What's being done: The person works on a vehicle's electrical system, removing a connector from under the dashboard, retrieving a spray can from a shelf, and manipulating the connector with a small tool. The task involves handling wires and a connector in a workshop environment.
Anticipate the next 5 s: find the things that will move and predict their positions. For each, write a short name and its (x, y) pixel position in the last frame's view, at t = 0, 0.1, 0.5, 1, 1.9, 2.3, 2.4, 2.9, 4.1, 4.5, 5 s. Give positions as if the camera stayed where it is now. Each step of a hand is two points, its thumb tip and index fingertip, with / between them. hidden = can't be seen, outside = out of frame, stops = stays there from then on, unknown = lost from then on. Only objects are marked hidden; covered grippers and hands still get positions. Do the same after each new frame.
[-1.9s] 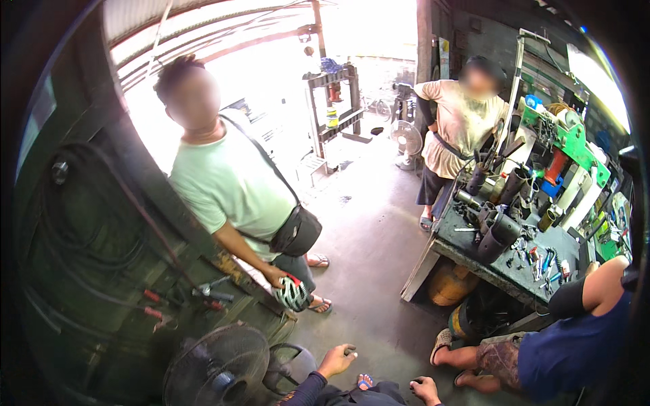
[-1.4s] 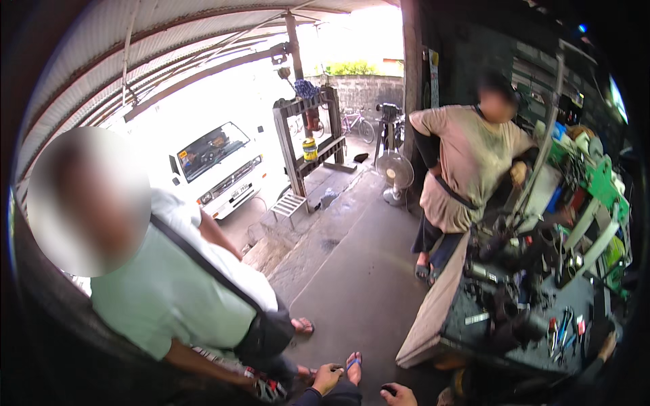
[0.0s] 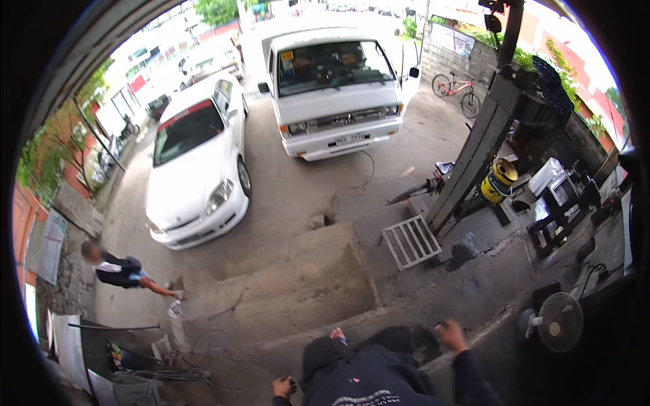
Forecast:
left hand: (289, 379)/(290, 380) (282, 365)/(283, 367) (258, 267)/(258, 268) (296, 197)/(296, 197) (376, 138)/(375, 140) (441, 110)/(443, 110) (442, 112)/(445, 112) (418, 106)/(416, 107) (400, 85)/(398, 86) (389, 86)/(388, 87) (379, 95)/(378, 97)
right hand: (436, 333)/(439, 331) (412, 366)/(415, 364) (394, 298)/(398, 299) (373, 193)/(375, 195) (403, 129)/(403, 130) (425, 159)/(424, 161) (431, 158)/(429, 159) (453, 100)/(453, 101) (395, 84)/(395, 85) (379, 90)/(379, 91) (370, 95)/(368, 96)

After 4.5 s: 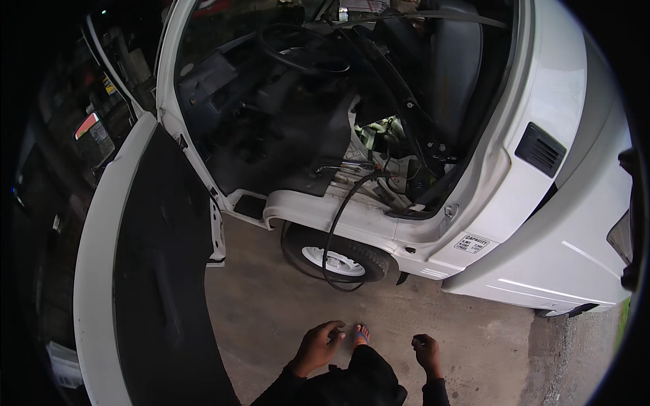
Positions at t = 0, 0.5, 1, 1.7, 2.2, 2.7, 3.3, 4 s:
grey wired connector with orange insert: hidden (375, 164) (375, 164) hidden hidden (362, 167) (304, 174) (292, 141)
left hand: (343, 335)/(341, 325) (299, 206)/(296, 201) (317, 192)/(322, 181) (318, 193)/(319, 185) (308, 182)/(306, 178) (311, 183)/(314, 185) (302, 172)/(310, 176) (287, 144)/(298, 146)
right hand: (411, 341)/(412, 339) (330, 192)/(331, 186) (322, 188)/(322, 183) (385, 177)/(390, 177) (385, 176)/(390, 176) (361, 173)/(364, 170) (344, 186)/(347, 180) (344, 178)/(345, 179)

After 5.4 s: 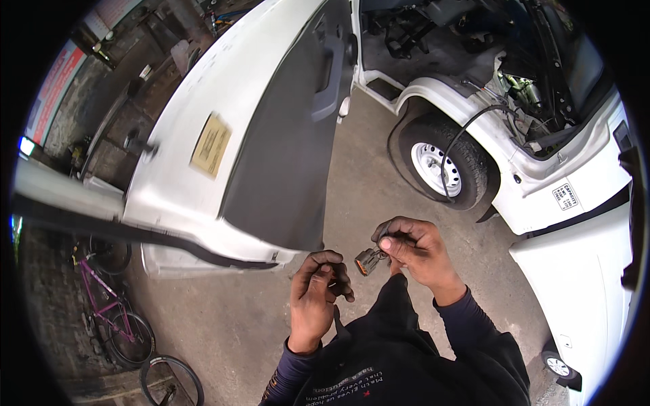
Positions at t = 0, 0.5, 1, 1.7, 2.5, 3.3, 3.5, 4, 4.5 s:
grey wired connector with orange insert: (370, 261) (193, 300) (130, 206) (170, 85) (191, 40) stops
left hand: (323, 259)/(343, 259) (183, 296)/(205, 296) (125, 206)/(139, 207) (169, 84)/(168, 86) (188, 40)/(193, 33) stops
right hand: (382, 241)/(378, 242) (200, 303)/(204, 296) (130, 200)/(133, 200) (173, 83)/(174, 86) (197, 36)/(197, 40) (192, 32)/(191, 35) stops

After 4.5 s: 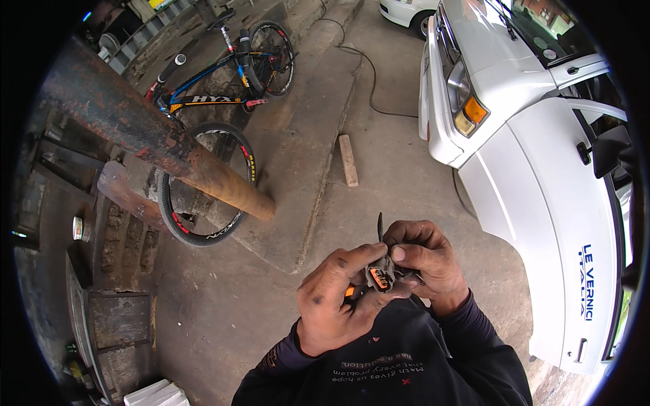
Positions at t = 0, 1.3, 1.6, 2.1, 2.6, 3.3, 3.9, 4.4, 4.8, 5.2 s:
grey wired connector with orange insert: (380, 276) (386, 284) (385, 286) (372, 267) (365, 260) (376, 261) (369, 253) (370, 255) (374, 256) (379, 260)
small dark plug with orange tip: (350, 291) (355, 297) (356, 299) (346, 285) (344, 279) hidden hidden (357, 269) (359, 276) (363, 280)
left hand: (403, 289)/(374, 244) (400, 295)/(375, 259) (398, 297)/(375, 261) (377, 286)/(376, 241) (361, 284)/(372, 236) (351, 257)/(390, 245) (369, 267)/(376, 232) (376, 270)/(378, 234) (390, 271)/(379, 235) (396, 270)/(383, 240)
right hand: (395, 248)/(385, 255) (400, 255)/(395, 261) (401, 257)/(397, 264) (410, 258)/(396, 261) (398, 273)/(402, 251) (405, 276)/(411, 262) (405, 276)/(404, 269) (406, 268)/(403, 263) (403, 263)/(393, 265) (390, 267)/(378, 270)

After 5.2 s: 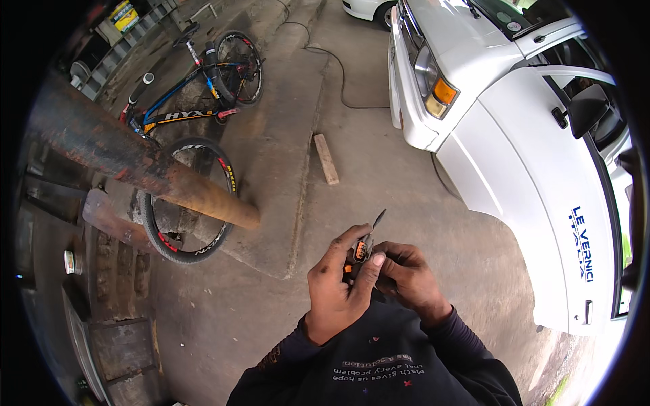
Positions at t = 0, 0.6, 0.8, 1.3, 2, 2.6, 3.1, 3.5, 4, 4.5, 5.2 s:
grey wired connector with orange insert: (363, 249) (369, 259) (373, 258) (382, 257) (369, 255) (353, 267) (354, 270) (359, 268) (366, 269) (364, 262) (365, 254)
small dark plug with orange tip: (348, 270) (353, 279) (355, 283) hidden hidden hidden hidden hidden hidden hidden hidden
thin metal pick tool: hidden hidden hidden hidden hidden (419, 263) (388, 262) (371, 274) (374, 273) (372, 264) (387, 254)
left hand: (380, 256)/(362, 227) (384, 265)/(371, 234) (388, 264)/(376, 235) (398, 268)/(386, 230) (391, 269)/(377, 228) (374, 279)/(365, 253) (375, 287)/(365, 254) (381, 289)/(369, 243) (385, 293)/(377, 245) (379, 275)/(376, 244) (381, 273)/(377, 241)
right hand: (375, 254)/(363, 259) (392, 260)/(377, 246) (399, 257)/(375, 235) (403, 252)/(385, 245) (393, 245)/(374, 244) (408, 258)/(402, 243) (392, 268)/(393, 253) (383, 286)/(384, 272) (387, 285)/(389, 271) (387, 278)/(382, 260) (403, 264)/(400, 250)

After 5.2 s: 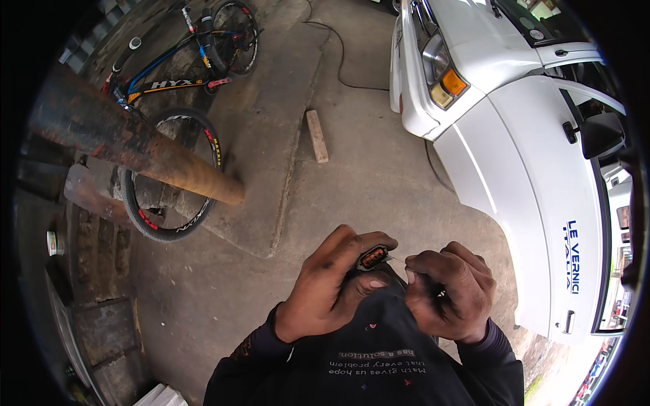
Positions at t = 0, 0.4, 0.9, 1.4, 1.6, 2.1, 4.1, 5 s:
grey wired connector with orange insert: (373, 258) (379, 255) (380, 255) (365, 251) (350, 247) (330, 166) outside outside
thin metal pick tool: (398, 261) (398, 259) (392, 261) (379, 257) (361, 249) (339, 161) outside outside
left hand: (391, 282)/(385, 242) (395, 280)/(394, 239) (392, 273)/(391, 240) (379, 265)/(376, 236) (364, 262)/(362, 230) (343, 172)/(338, 155) outside outside
right hand: (413, 272)/(416, 260) (408, 271)/(412, 255) (407, 271)/(407, 259) (397, 268)/(397, 251) (380, 264)/(379, 243) (356, 183)/(349, 149) outside outside

